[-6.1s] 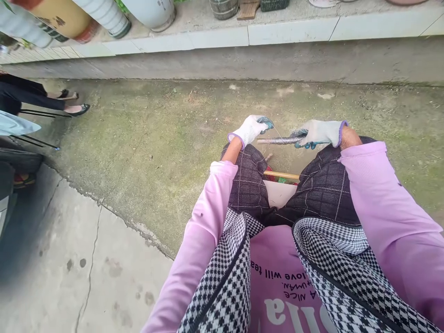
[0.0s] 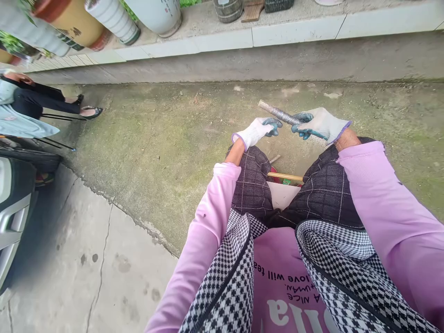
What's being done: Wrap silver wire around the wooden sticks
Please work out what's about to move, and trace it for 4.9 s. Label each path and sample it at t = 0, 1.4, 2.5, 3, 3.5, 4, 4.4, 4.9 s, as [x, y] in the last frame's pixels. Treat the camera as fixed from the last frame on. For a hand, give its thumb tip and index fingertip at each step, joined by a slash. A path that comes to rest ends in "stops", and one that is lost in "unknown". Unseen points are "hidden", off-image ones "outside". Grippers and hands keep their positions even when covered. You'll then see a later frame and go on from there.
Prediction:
wooden stick wrapped in silver wire: [286, 117] [287, 124] hidden [298, 145] [286, 115] [305, 134] [301, 124] [297, 116]
left hand: [278, 129]/[281, 127] [279, 138]/[279, 138] [278, 135]/[275, 138] unknown

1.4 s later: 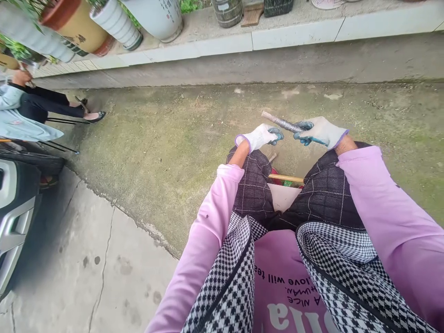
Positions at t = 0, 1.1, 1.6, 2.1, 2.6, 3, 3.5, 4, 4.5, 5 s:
wooden stick wrapped in silver wire: [288, 126] hidden [299, 146] [286, 117] [306, 135] [302, 125] [298, 117] [304, 137] [302, 130] [304, 125]

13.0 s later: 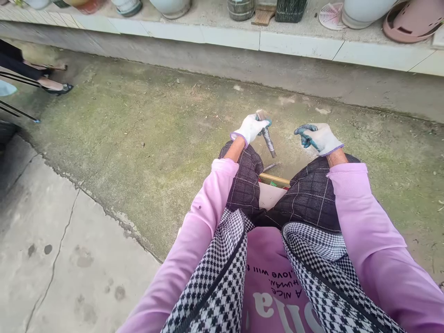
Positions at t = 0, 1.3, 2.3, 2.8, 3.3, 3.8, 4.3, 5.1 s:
wooden stick wrapped in silver wire: hidden [282, 134] [273, 141] [282, 114] [273, 137] [279, 117] [272, 128] [276, 130]
right hand: [292, 133]/[294, 135] [286, 139]/[287, 139] [294, 126]/[297, 127] [280, 145]/[277, 147] [285, 133]/[288, 134] [280, 143]/[278, 143] [280, 146]/[277, 145] [278, 150]/[273, 146]

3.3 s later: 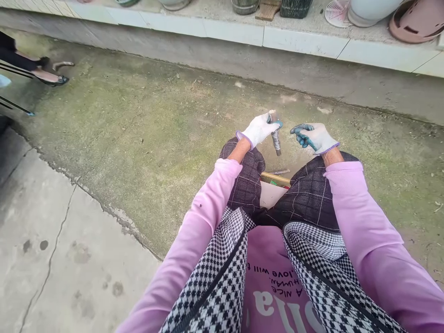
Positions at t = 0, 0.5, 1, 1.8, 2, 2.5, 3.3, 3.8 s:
wooden stick wrapped in silver wire: [275, 136] [281, 116] [274, 127] [278, 128] [278, 126] [286, 129] [276, 135] [277, 115]
left hand: [281, 124]/[276, 123] [262, 95]/[265, 103] [277, 122]/[275, 118] [279, 119]/[278, 115] [280, 132]/[279, 129] [276, 100]/[273, 108] [280, 113]/[274, 114] [259, 100]/[262, 99]
right hand: [287, 132]/[290, 133] [282, 142]/[279, 142] [281, 145]/[278, 144] [279, 148]/[275, 145] [285, 142]/[284, 141] [283, 133]/[286, 134] [288, 131]/[290, 132] [277, 146]/[274, 146]

